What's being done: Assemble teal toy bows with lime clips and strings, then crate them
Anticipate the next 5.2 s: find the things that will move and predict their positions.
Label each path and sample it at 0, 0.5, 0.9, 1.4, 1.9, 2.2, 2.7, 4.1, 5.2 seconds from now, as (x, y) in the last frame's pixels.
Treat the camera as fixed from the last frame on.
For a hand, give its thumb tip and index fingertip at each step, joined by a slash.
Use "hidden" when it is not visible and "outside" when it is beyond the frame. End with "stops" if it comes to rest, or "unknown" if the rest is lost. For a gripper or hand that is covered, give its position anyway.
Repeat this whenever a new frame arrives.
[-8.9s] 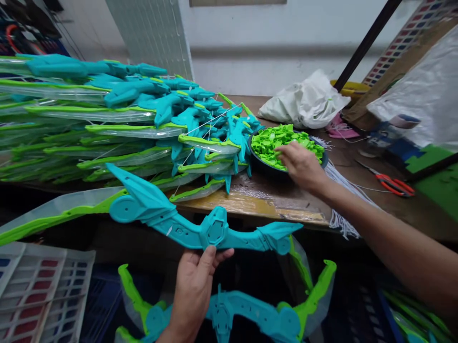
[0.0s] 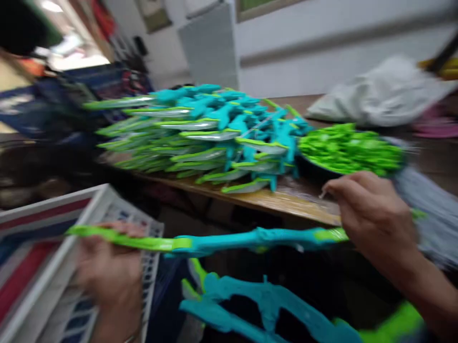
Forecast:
teal and lime toy bow: (261, 239) (212, 263) (225, 266) (230, 265) (228, 291) (242, 289) (258, 293) (269, 292) (270, 287)
white bow string: (324, 193) (247, 252) (231, 269) (233, 271) (272, 241) (287, 250) (304, 248) (311, 252) (314, 254)
left hand: (93, 229)/(110, 233) (109, 259)/(154, 250) (111, 278)/(157, 268) (118, 275)/(165, 268) (182, 241)/(199, 241) (195, 237)/(206, 230) (210, 235)/(215, 237) (219, 229)/(220, 239) (217, 227)/(222, 240)
right hand: (334, 186)/(320, 191) (170, 228)/(166, 247) (156, 255)/(151, 272) (147, 270)/(159, 284) (188, 249)/(180, 248) (216, 218)/(205, 225) (215, 237)/(210, 248) (225, 230)/(226, 243) (231, 229)/(231, 244)

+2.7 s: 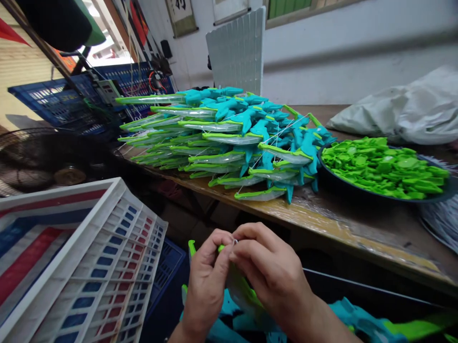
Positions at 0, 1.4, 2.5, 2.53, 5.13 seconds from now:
teal and lime toy bow: (286, 326) (299, 327) (301, 321) (301, 321) hidden
white bow string: (351, 281) (358, 287) (361, 290) (361, 289) hidden
left hand: (229, 245)/(234, 249) (239, 240)/(239, 252) (237, 238)/(240, 253) (237, 237)/(241, 253) (276, 279)/(273, 262)
right hand: (239, 250)/(232, 262) (248, 243)/(248, 258) (255, 242)/(254, 261) (255, 243)/(254, 260) (345, 289)/(344, 283)

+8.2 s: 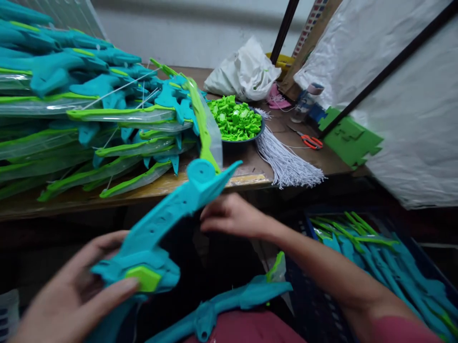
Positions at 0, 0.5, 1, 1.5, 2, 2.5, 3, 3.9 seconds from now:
teal and lime toy bow: hidden hidden (107, 281) (111, 250) (146, 259) (142, 265) (143, 274) (138, 283)
lime plastic clip: hidden hidden hidden (221, 177) (164, 253) (161, 258) (163, 268) (151, 283)
right hand: (201, 221)/(203, 222) (219, 126)/(216, 124) (210, 116)/(211, 115) (219, 182)/(219, 170) (170, 261)/(167, 250) (171, 263)/(164, 257) (178, 270)/(164, 272) (174, 290)/(192, 237)

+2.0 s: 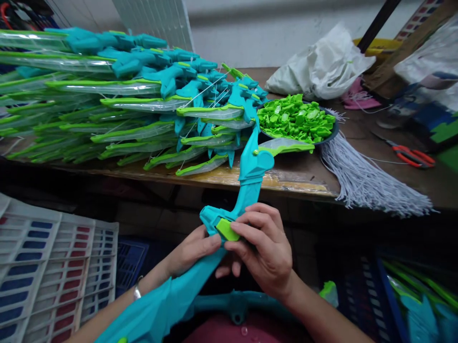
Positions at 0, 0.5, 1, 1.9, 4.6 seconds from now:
teal and lime toy bow: (220, 229) (220, 231) (220, 239) (210, 245) (226, 254)
lime plastic clip: (228, 230) (226, 233) (228, 242) (215, 250) hidden
left hand: (223, 236)/(238, 252) (229, 242)/(237, 261) (234, 255)/(237, 261) (225, 250)/(223, 265) (220, 268)/(217, 264)
right hand: (231, 239)/(232, 227) (232, 240)/(230, 233) (237, 248)/(232, 245) (231, 264)/(253, 224) (312, 206)/(304, 206)

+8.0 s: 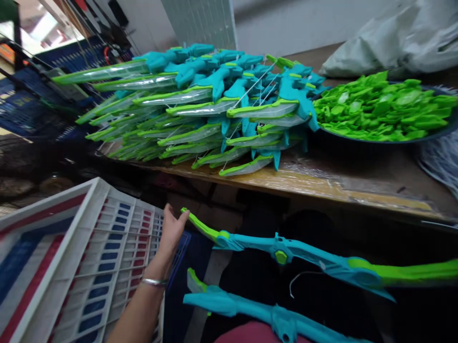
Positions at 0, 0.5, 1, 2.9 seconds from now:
teal and lime toy bow: (281, 251) (307, 256) (296, 269) hidden
lime plastic clip: (281, 257) (307, 264) hidden hidden
white bow string: (304, 273) (310, 208) (295, 276) (290, 282)
left hand: (190, 207)/(179, 199) (203, 218)/(199, 220) (213, 251)/(211, 252) unknown

